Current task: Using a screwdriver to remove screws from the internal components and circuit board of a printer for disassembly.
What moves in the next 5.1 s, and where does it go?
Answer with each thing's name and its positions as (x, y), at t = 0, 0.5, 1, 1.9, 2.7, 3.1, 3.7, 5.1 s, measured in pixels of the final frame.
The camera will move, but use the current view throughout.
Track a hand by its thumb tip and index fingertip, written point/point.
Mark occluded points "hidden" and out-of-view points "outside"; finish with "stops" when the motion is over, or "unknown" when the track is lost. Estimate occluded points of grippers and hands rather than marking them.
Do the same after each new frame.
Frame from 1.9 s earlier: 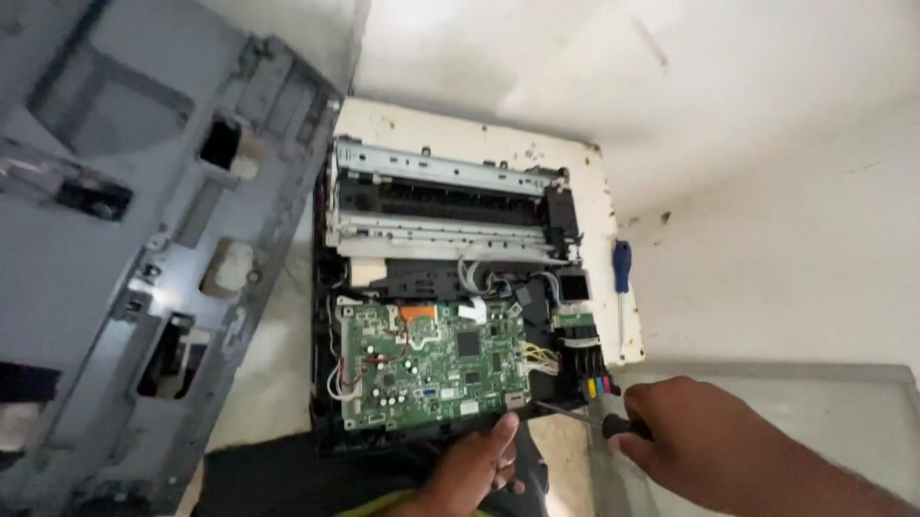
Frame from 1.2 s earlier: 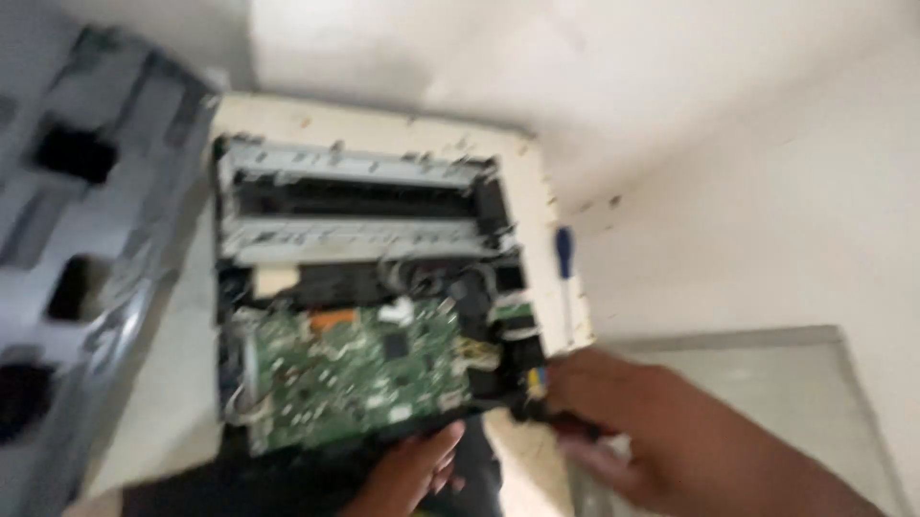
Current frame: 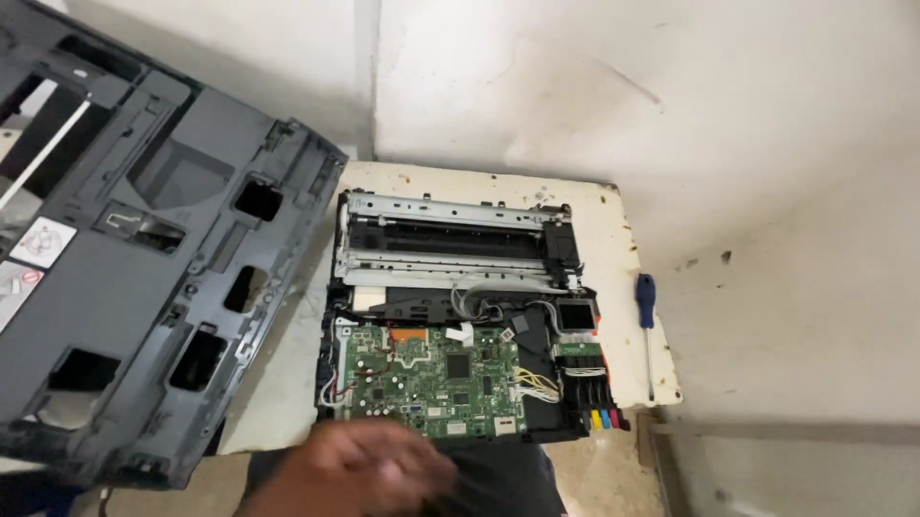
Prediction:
black and red screwdriver: (643, 438) (648, 437) (655, 436) (553, 476) (549, 475) (438, 459) (371, 332) (384, 294)
small silver screw: hidden hidden (356, 395) (408, 425) (410, 440) (387, 398) hidden hidden
left hand: (414, 486)/(433, 459) (225, 355)/(249, 339) (357, 399)/(358, 384) (408, 427)/(410, 412) (417, 445)/(413, 434) (383, 407)/(382, 396) (367, 356)/(373, 331) (362, 341)/(376, 320)

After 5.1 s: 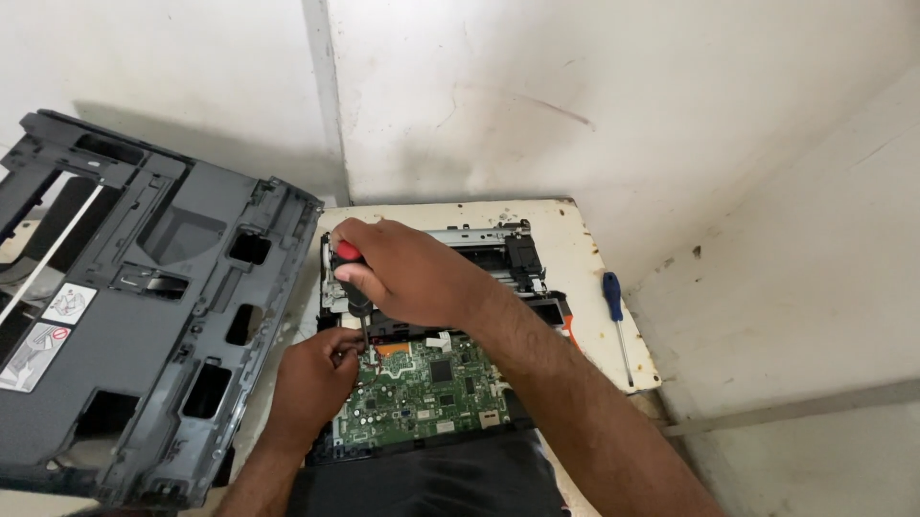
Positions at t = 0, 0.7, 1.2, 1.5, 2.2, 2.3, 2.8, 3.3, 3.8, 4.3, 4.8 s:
black and red screwdriver: (356, 292) (356, 283) (356, 282) (357, 279) (405, 281) (409, 283) (399, 283) (392, 292) stops
left hand: (353, 353)/(364, 334) (360, 355)/(360, 338) (355, 353)/(354, 338) (356, 355)/(354, 340) (359, 352)/(354, 347) (359, 350)/(354, 348) (354, 349)/(347, 342) (361, 352)/(354, 359) (360, 346)/(356, 344) (363, 345)/(356, 338) (362, 352)/(358, 347)
right hand: (339, 273)/(353, 266) (338, 247)/(336, 228) (338, 238)/(337, 222) (341, 234)/(337, 216) (401, 251)/(412, 247) (404, 251)/(415, 248) (397, 255)/(404, 250) (389, 265)/(395, 256) (392, 258)/(388, 242) (390, 257)/(386, 242) (388, 262)/(386, 249)

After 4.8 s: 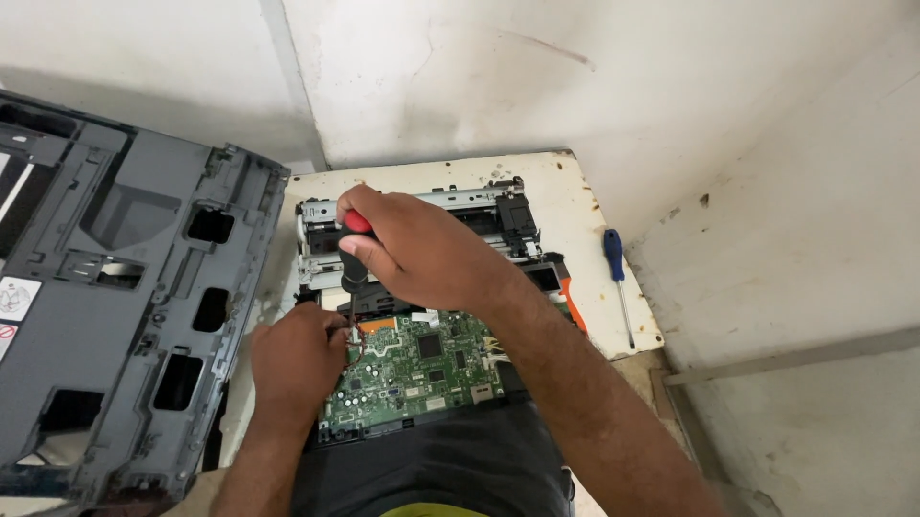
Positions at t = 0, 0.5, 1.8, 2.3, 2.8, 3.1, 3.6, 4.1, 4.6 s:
black and red screwdriver: (352, 271) (354, 280) (356, 274) (354, 276) (365, 271) (382, 269) (486, 319) (489, 316) (470, 308)
right hand: (346, 236)/(348, 220) (348, 243)/(347, 225) (355, 241)/(351, 220) (352, 242)/(348, 224) (367, 238)/(363, 220) (399, 239)/(388, 218) (546, 291)/(527, 274) (550, 290)/(530, 273) (523, 294)/(510, 271)

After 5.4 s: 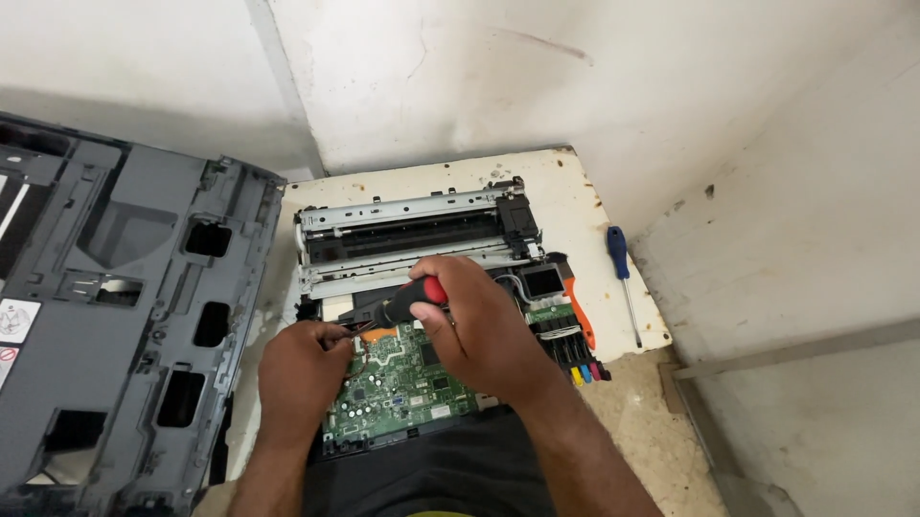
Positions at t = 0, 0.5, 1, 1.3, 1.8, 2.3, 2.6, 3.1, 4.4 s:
black and red screwdriver: (394, 309) (381, 303) (362, 303) (352, 279) (317, 284) (318, 281) (314, 279) (333, 291) (328, 280)
left hand: (345, 343)/(349, 337) (342, 341)/(351, 342) (338, 342)/(351, 335) (336, 343)/(347, 346) (336, 343)/(337, 355) (355, 325)/(323, 257) (345, 307)/(341, 257) (359, 308)/(362, 255) (351, 298)/(350, 259)
right hand: (420, 306)/(414, 278) (399, 297)/(395, 276) (364, 305)/(364, 279) (330, 287)/(371, 270) (282, 285)/(318, 264) (301, 301)/(314, 266) (296, 306)/(302, 252) (313, 296)/(303, 257) (317, 306)/(302, 243)

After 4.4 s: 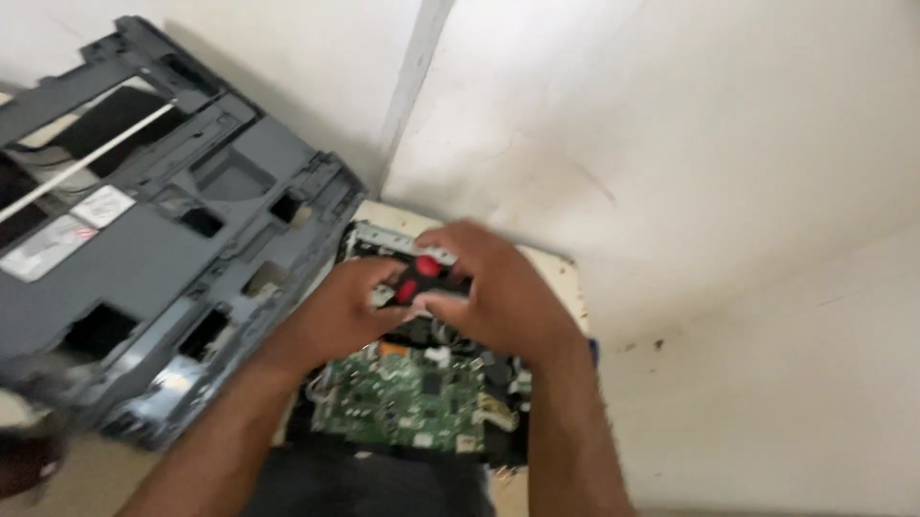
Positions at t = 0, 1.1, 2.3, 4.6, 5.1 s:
black and red screwdriver: (411, 286) (391, 272) (630, 396) (621, 389) (683, 470)
left hand: (413, 308)/(419, 277) (394, 302)/(406, 286) (509, 245)/(512, 235) (252, 363)/(249, 358) (279, 449)/(300, 437)
right hand: (409, 301)/(421, 249) (391, 282)/(398, 269) (617, 413)/(618, 411) (612, 402)/(625, 402) (661, 463)/(689, 451)

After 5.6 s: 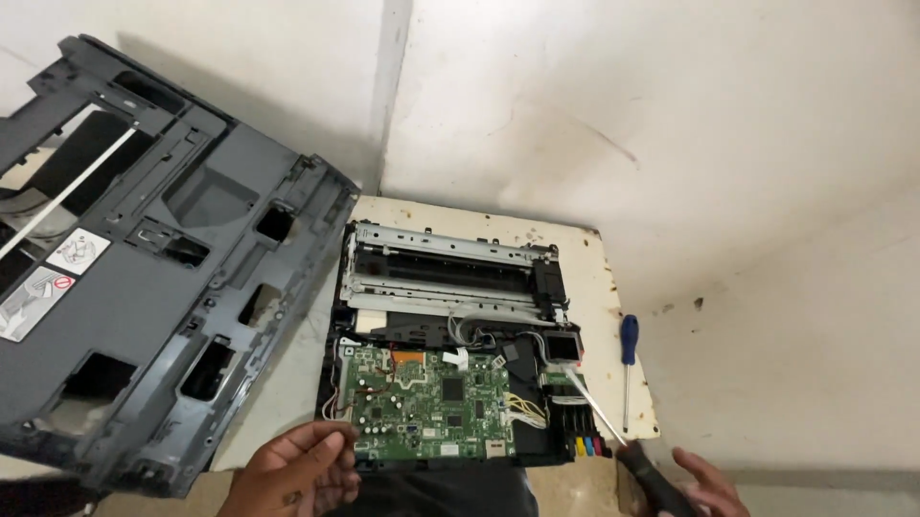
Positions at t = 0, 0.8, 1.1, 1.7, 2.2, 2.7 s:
black and red screwdriver: (637, 460) (503, 464) (488, 459) (475, 445) (371, 319) (357, 323)
small silver screw: hidden (367, 450) (368, 450) (369, 452) (346, 426) (339, 426)
left hand: (329, 437)/(354, 431) (366, 452)/(368, 441) (366, 458)/(369, 446) (365, 454)/(374, 444) (342, 437)/(352, 416) (344, 431)/(344, 421)
right hand: outside/(680, 497) (563, 477)/(577, 445) (537, 473)/(553, 447) (495, 455)/(515, 414) (342, 314)/(358, 280) (326, 330)/(344, 301)

